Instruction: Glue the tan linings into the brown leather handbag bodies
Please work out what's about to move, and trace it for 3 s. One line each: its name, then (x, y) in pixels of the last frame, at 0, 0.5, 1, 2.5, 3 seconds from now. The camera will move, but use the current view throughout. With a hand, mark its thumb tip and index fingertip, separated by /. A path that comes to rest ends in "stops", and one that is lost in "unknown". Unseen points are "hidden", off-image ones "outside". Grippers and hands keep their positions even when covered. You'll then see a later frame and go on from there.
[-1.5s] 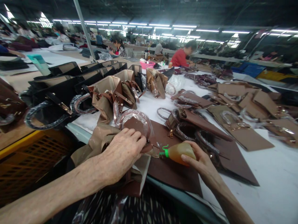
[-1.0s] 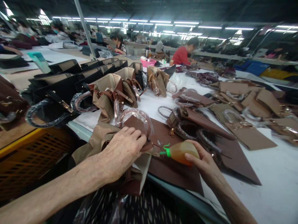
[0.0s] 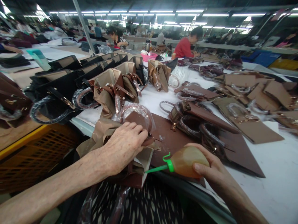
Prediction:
glue squeeze bottle with green nozzle: (187, 162) (188, 164) (191, 175) (192, 179) (186, 159)
right hand: (192, 163)/(186, 148) (192, 165)/(186, 151) (197, 175)/(187, 160) (194, 183)/(193, 161) (186, 161)/(190, 148)

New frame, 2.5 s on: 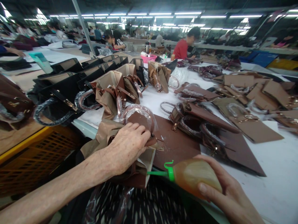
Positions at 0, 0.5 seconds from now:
glue squeeze bottle with green nozzle: (195, 178) (188, 158)
right hand: (196, 182)/(194, 161) (188, 161)/(191, 148)

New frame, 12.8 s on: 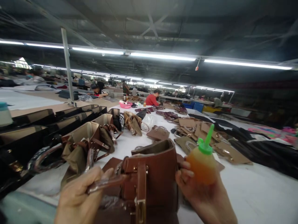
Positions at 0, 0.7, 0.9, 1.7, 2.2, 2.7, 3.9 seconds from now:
glue squeeze bottle with green nozzle: (203, 164) (168, 159) (177, 153) (165, 145) (165, 143) (167, 148) (219, 172)
brown handbag with tan lining: (149, 180) (134, 187) (135, 188) (131, 189) (140, 185) (132, 199) (139, 173)
left hand: (111, 171)/(94, 193) outside unknown
right hand: (209, 159)/(190, 154) (177, 156)/(163, 156) (182, 150)/(167, 148) (172, 142)/(158, 142) (171, 140)/(159, 141) (175, 145)/(161, 143) (219, 165)/(202, 160)

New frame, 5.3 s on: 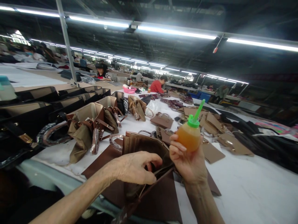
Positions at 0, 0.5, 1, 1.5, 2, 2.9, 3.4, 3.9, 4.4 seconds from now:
glue squeeze bottle with green nozzle: (189, 136) (187, 135) (183, 135) (181, 133) (179, 144) (171, 154) (183, 161) (194, 167) (172, 160)
brown handbag with tan lining: (148, 174) (147, 170) (134, 173) (135, 173) (136, 172) (139, 169) (136, 167) (111, 192) (100, 203)
left hand: (155, 179)/(166, 171) (161, 165)/(160, 162) (80, 169)/(92, 154) (103, 158)/(119, 135) (132, 150)/(126, 142) (128, 141)/(132, 142) (136, 134)/(136, 140) (126, 151)/(120, 156) (116, 165)/(110, 169)
right hand: (199, 134)/(182, 132) (198, 134)/(182, 132) (197, 133)/(176, 130) (194, 130)/(175, 128) (190, 135)/(174, 135) (182, 141)/(166, 144) unknown

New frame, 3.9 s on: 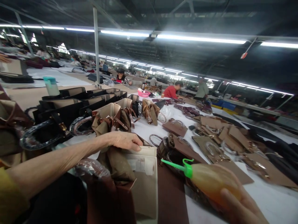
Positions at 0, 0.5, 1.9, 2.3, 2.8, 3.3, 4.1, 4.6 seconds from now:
glue squeeze bottle with green nozzle: (212, 182) (187, 168) (184, 168) (185, 166) (183, 168) (184, 171) (184, 171) (182, 188)
brown handbag with tan lining: (126, 185) (115, 193) (113, 195) (114, 193) (115, 192) (115, 192) (118, 188) (119, 192)
left hand: (141, 151)/(135, 154) (131, 162)/(125, 164) (129, 160)/(124, 162) (130, 162)/(125, 165) (131, 161)/(125, 165) (131, 159)/(126, 164) (133, 158)/(127, 162) (133, 158)/(129, 162)
right hand: (213, 188)/(211, 166) (188, 174)/(193, 155) (185, 174)/(188, 156) (186, 174)/(189, 155) (186, 175)/(187, 156) (187, 176)/(187, 157) (186, 177)/(187, 158) (184, 195)/(183, 173)

